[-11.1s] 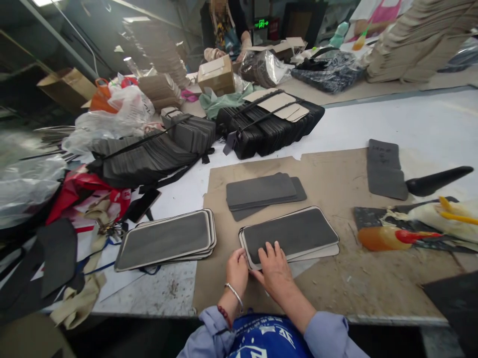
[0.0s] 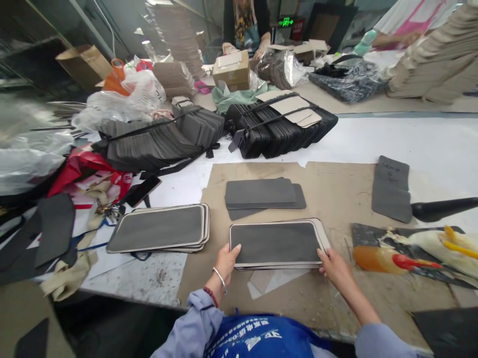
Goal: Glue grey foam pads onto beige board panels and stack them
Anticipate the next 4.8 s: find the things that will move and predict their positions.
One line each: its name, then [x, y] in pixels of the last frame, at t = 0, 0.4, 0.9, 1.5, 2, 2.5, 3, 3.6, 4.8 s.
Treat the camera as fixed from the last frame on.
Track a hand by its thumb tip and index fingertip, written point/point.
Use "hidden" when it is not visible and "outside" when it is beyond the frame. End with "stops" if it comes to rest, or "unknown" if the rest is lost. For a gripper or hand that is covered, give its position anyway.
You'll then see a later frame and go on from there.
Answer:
grey foam pad: [275, 243] [273, 243] [278, 245] [273, 244] [280, 243] [278, 246] [277, 248] [276, 248] [221, 242]
beige board panel: [276, 244] [274, 244] [279, 246] [276, 245] [281, 243] [278, 247] [278, 249] [276, 249] [221, 243]
left hand: [243, 243]/[242, 242] [244, 244]/[242, 243] [248, 247]/[245, 246] [240, 247]/[236, 246] [264, 254]/[260, 233] [231, 251]/[229, 246] [232, 249]/[232, 253] [237, 251]/[234, 254] [159, 249]/[166, 247]
right hand: [318, 250]/[320, 259] [318, 250]/[318, 258] [322, 247]/[329, 240] [293, 240]/[300, 220] [293, 240]/[298, 219] [328, 245]/[323, 241] [317, 241]/[323, 245] [316, 244]/[318, 253] [251, 231]/[254, 231]

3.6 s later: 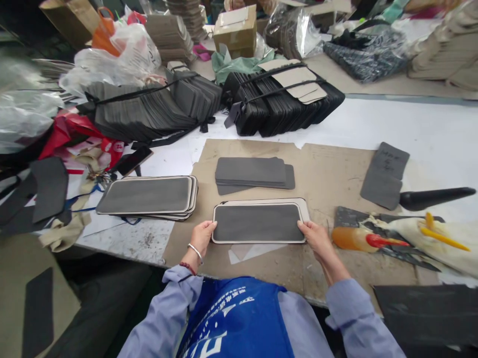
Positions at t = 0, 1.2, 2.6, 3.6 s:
grey foam pad: [258, 223] [200, 210] [135, 194] [144, 196]
beige board panel: [258, 224] [200, 211] [135, 195] [144, 197]
left hand: [220, 222]/[219, 225] [142, 211]/[150, 211] [96, 195]/[100, 194] [142, 201]/[139, 186]
right hand: [298, 222]/[299, 230] [233, 203]/[238, 204] [171, 188]/[183, 181] [169, 195]/[172, 175]

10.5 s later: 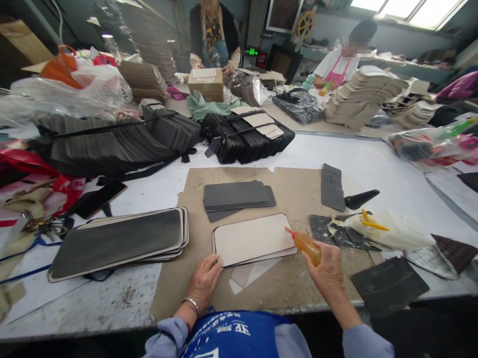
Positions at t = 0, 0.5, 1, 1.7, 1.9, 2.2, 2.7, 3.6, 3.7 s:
amber glue bottle with red nozzle: [307, 247] [284, 255] [247, 246] [329, 251] [311, 260] [327, 243] [318, 251] [298, 260] [311, 260]
left hand: [218, 268]/[223, 264] [222, 269]/[225, 262] [222, 264]/[224, 259] [224, 266]/[225, 260] [227, 268]/[228, 262] [236, 263]/[236, 257] [239, 270]/[241, 262] [228, 279]/[234, 271] [231, 278]/[237, 270]
right hand: [301, 252]/[309, 244] [293, 257]/[282, 253] [251, 251]/[253, 238] [341, 254]/[325, 250] [320, 260]/[315, 253] [338, 247]/[320, 241] [319, 254]/[323, 244] [300, 261]/[301, 254] [318, 262]/[312, 259]

